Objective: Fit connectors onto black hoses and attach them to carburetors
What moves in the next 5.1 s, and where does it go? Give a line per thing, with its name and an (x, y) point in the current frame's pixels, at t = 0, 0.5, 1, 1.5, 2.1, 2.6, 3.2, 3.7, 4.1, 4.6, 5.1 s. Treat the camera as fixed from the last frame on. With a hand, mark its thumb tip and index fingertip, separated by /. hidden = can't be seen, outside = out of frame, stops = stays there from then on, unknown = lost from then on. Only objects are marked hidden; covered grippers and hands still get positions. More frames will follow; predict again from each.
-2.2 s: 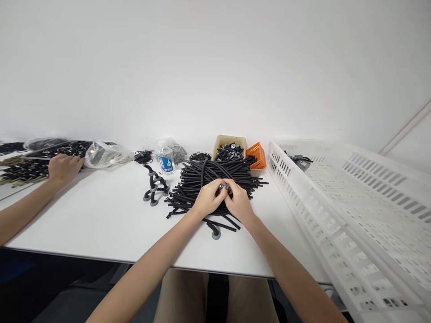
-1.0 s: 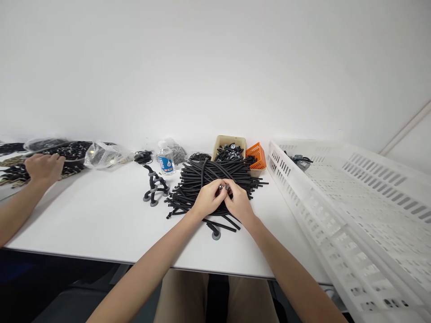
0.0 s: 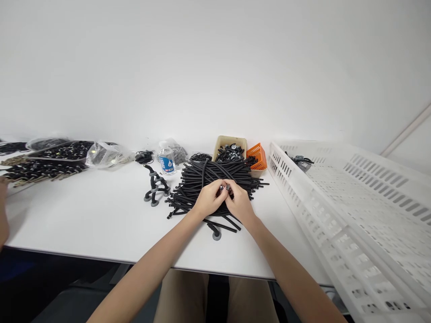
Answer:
short black hose with grey round end: (150, 169) (150, 169) (150, 169) (150, 169) (150, 169) (150, 169) (150, 169) (141, 193) (126, 190) (146, 192) (220, 181)
left hand: (225, 188)/(226, 192) (225, 189)/(225, 193) (225, 189)/(225, 193) (225, 189)/(225, 193) (226, 189)/(226, 193) (225, 189)/(225, 193) (136, 185)/(137, 181) (141, 190)/(143, 190) (122, 190)/(125, 188) (147, 192)/(149, 189) (216, 181)/(219, 181)

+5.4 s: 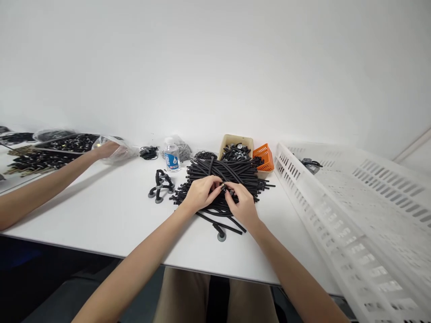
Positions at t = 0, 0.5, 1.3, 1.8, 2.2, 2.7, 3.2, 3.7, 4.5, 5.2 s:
left hand: (221, 187)/(221, 183) (220, 186)/(222, 187) (220, 186)/(219, 189) (221, 186)/(219, 190) (221, 187)/(218, 192) (224, 190)/(222, 190) (224, 187)/(224, 182) (224, 187)/(223, 185) (224, 187)/(223, 182) (222, 186)/(223, 181)

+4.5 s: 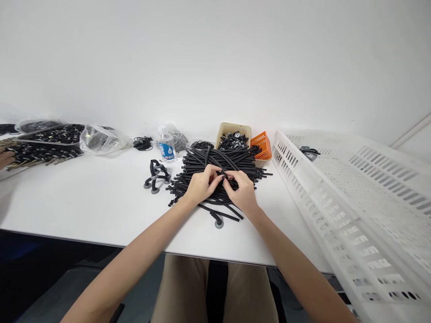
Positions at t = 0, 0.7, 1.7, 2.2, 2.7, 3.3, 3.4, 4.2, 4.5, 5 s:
short black hose with grey round end: (222, 173) (221, 173) (202, 170) (141, 151) (149, 154) stops
left hand: (221, 176)/(220, 171) (220, 175)/(220, 170) (196, 169)/(197, 164) (140, 152)/(141, 148) (147, 152)/(148, 149) (151, 154)/(151, 151) stops

